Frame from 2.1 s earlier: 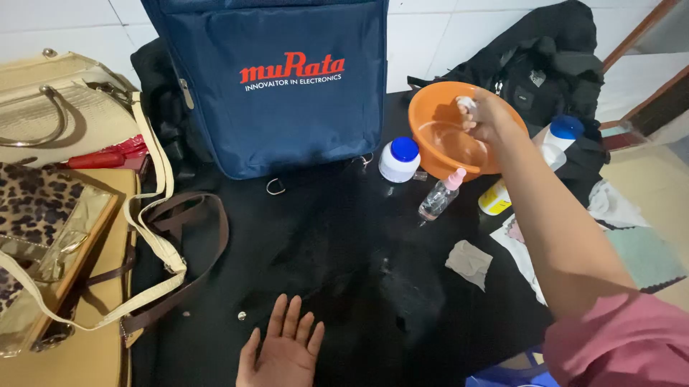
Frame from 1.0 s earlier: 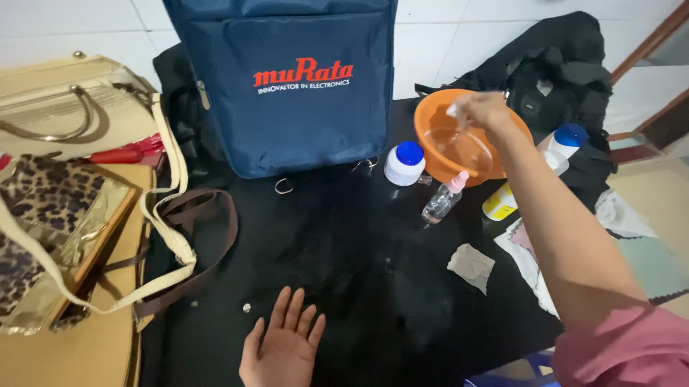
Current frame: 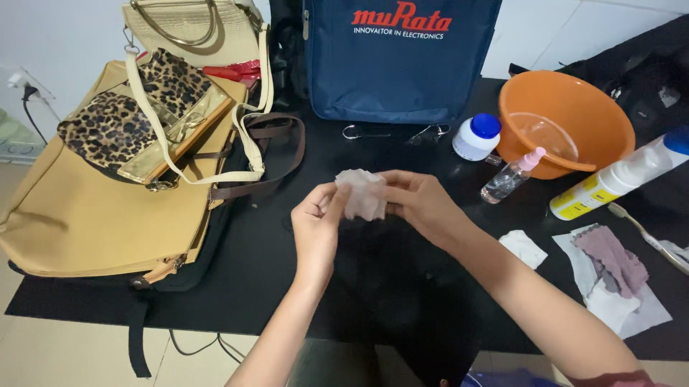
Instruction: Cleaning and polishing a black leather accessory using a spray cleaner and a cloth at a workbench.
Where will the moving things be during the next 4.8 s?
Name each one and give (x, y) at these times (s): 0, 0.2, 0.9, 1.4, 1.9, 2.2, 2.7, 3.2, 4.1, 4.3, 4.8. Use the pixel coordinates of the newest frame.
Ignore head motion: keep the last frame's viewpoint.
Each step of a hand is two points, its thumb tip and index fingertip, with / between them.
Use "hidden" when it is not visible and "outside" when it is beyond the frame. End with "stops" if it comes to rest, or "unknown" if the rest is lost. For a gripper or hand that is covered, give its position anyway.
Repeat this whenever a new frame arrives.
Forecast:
small white wipe: (362, 195) (354, 195) (385, 152) (309, 219) (315, 203) (342, 188) (320, 205) (345, 209) (381, 181) (339, 206) (352, 197)
left hand: (348, 185)/(355, 189) (331, 189)/(339, 188) (291, 218)/(290, 205) (313, 264)/(310, 242) stops
right hand: (372, 189)/(366, 179) (377, 185)/(371, 180) (394, 161)/(376, 149) (311, 255)/(307, 244) (307, 246)/(303, 214) (335, 225)/(330, 195) (327, 240)/(316, 219) (354, 247)/(337, 219) (371, 211)/(369, 194) (337, 242)/(330, 224) (349, 227)/(338, 208)

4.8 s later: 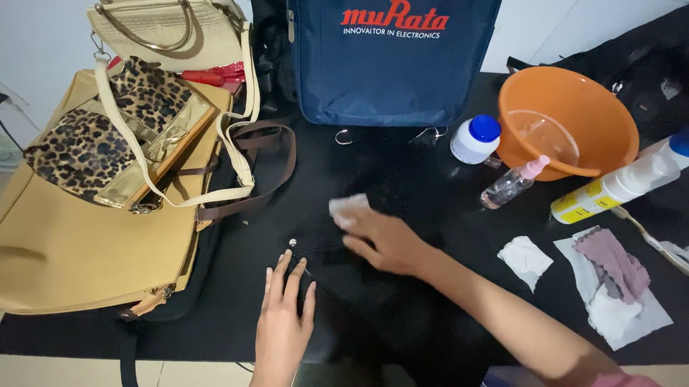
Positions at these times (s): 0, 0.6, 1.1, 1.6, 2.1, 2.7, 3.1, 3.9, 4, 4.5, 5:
small white wipe: (349, 210) (392, 205) (402, 195) (408, 182) (425, 156) (409, 145) (415, 149) (408, 205) (429, 180) (432, 151) (423, 155)
left hand: (313, 287)/(305, 261) (313, 288)/(305, 261) (313, 287)/(305, 261) (312, 277)/(294, 246) (419, 342)/(447, 330) (354, 203)/(348, 191) (328, 200)/(318, 208) (326, 212)/(330, 202) stops
right hand: (348, 243)/(335, 221) (392, 230)/(384, 224) (402, 216)/(399, 209) (408, 191)/(390, 186) (413, 181)/(413, 177) (395, 168)/(393, 162) (395, 168)/(398, 164) (396, 246)/(399, 223) (406, 213)/(412, 187) (409, 173)/(413, 159) (412, 177)/(417, 182)

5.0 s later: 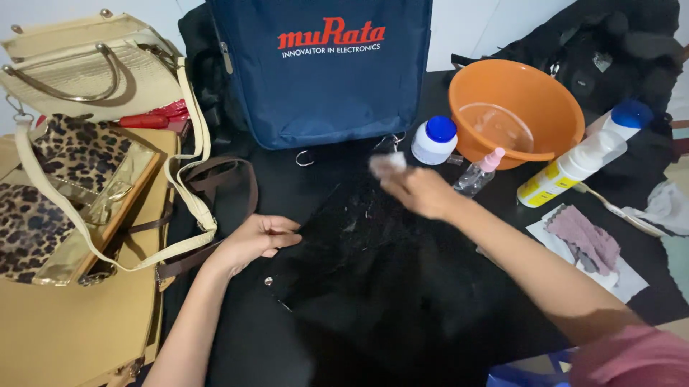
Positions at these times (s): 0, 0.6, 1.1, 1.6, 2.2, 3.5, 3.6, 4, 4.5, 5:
small white wipe: (388, 164) (348, 183) (306, 224) (279, 262) (271, 255) (336, 232) (365, 194) (351, 232) (345, 229) (354, 188)
left hand: (299, 239)/(299, 230) (279, 198)/(292, 226) (268, 194)/(291, 225) (259, 186)/(291, 224) (264, 186)/(292, 222) (274, 195)/(291, 227) stops
right hand: (380, 188)/(387, 191) (336, 211)/(336, 198) (303, 264)/(292, 247) (291, 309)/(279, 292) (277, 311)/(270, 266) (353, 263)/(333, 246) (381, 223)/(367, 203) (367, 267)/(349, 249) (370, 255)/(348, 248) (353, 219)/(339, 188)

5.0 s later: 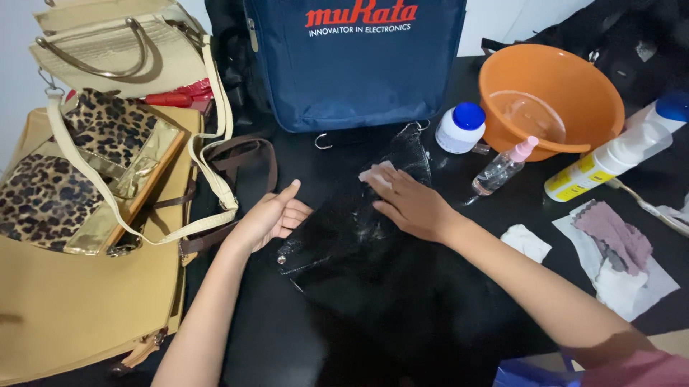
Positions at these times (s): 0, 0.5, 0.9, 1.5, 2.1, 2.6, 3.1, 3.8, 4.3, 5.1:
small white wipe: (377, 175) (401, 156) (362, 222) (383, 189) (414, 174) (362, 212) (337, 236) (322, 228) (397, 189) (423, 169)
right hand: (374, 206)/(362, 175) (388, 182)/(381, 155) (375, 243)/(349, 237) (378, 214)/(367, 196) (390, 201)/(398, 175) (352, 251)/(348, 218) (322, 280)/(322, 251) (316, 270)/(309, 243) (388, 215)/(386, 201) (423, 196)/(415, 179)

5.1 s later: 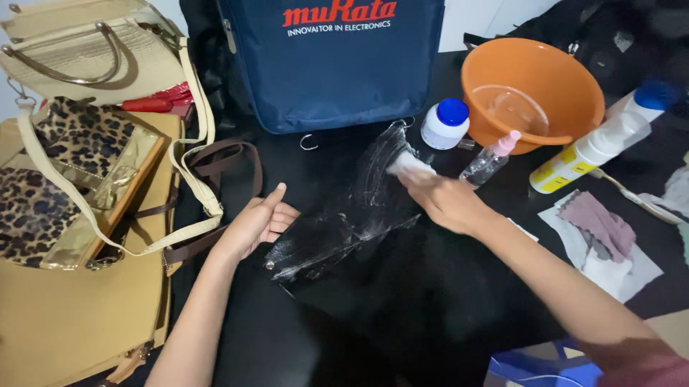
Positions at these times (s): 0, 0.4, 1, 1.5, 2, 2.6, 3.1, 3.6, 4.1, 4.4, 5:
small white wipe: (409, 166) (402, 190) (370, 181) (275, 258) (337, 224) (361, 199) (353, 211) (356, 213) (354, 228) (337, 189) (348, 206)
right hand: (409, 193)/(402, 176) (409, 213)/(402, 209) (366, 216)/(358, 192) (271, 319)/(256, 278) (355, 253)/(341, 229) (358, 225)/(350, 208) (353, 246)/(347, 231) (354, 247)/(351, 221) (370, 246)/(349, 238) (332, 220)/(328, 199) (349, 225)/(333, 214)

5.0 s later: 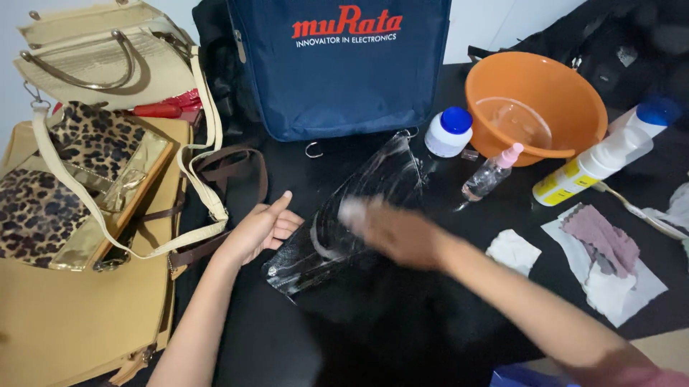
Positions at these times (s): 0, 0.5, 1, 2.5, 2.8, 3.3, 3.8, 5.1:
small white wipe: (354, 213) (353, 223) (321, 256) (321, 224) (282, 271) (345, 227) (343, 227) (394, 162)
right hand: (354, 232)/(339, 221) (362, 246)/(348, 229) (339, 288)/(313, 268) (320, 264)/(313, 223) (295, 313)/(287, 275) (351, 253)/(343, 233) (344, 259)/(333, 230) (384, 187)/(386, 159)

